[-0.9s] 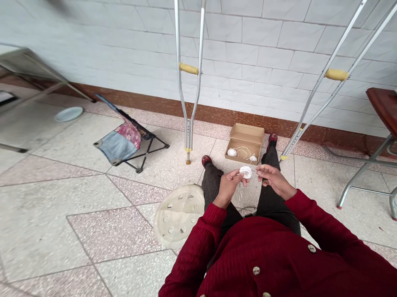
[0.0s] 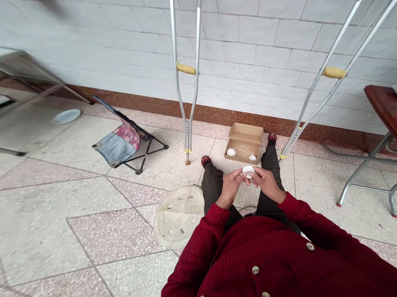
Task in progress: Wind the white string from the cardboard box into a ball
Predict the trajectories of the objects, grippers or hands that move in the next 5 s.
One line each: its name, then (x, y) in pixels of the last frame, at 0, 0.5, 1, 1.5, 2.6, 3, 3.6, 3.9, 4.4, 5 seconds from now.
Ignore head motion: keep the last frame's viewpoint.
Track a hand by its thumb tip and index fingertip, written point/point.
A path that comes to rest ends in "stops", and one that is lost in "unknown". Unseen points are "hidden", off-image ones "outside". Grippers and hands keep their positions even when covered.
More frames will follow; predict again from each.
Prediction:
small white string bundle: (248, 172) (251, 170) (249, 167) (247, 182) (256, 168) (253, 174) (253, 174) (253, 175) (249, 175) (250, 179)
left hand: (248, 172)/(252, 173) (245, 175)/(247, 182) (247, 179)/(247, 184) (245, 171)/(248, 175) (252, 180)/(253, 189) (248, 180)/(251, 184) (253, 179)/(256, 181) (255, 180)/(257, 183) (249, 173)/(250, 181) (252, 177)/(249, 187)
right hand: (251, 173)/(246, 173) (253, 170)/(249, 169) (252, 169)/(252, 167) (251, 181)/(251, 181) (256, 169)/(258, 170) (257, 175)/(258, 173) (254, 176)/(258, 177) (253, 176)/(257, 176) (252, 184)/(252, 179) (255, 183)/(255, 186)

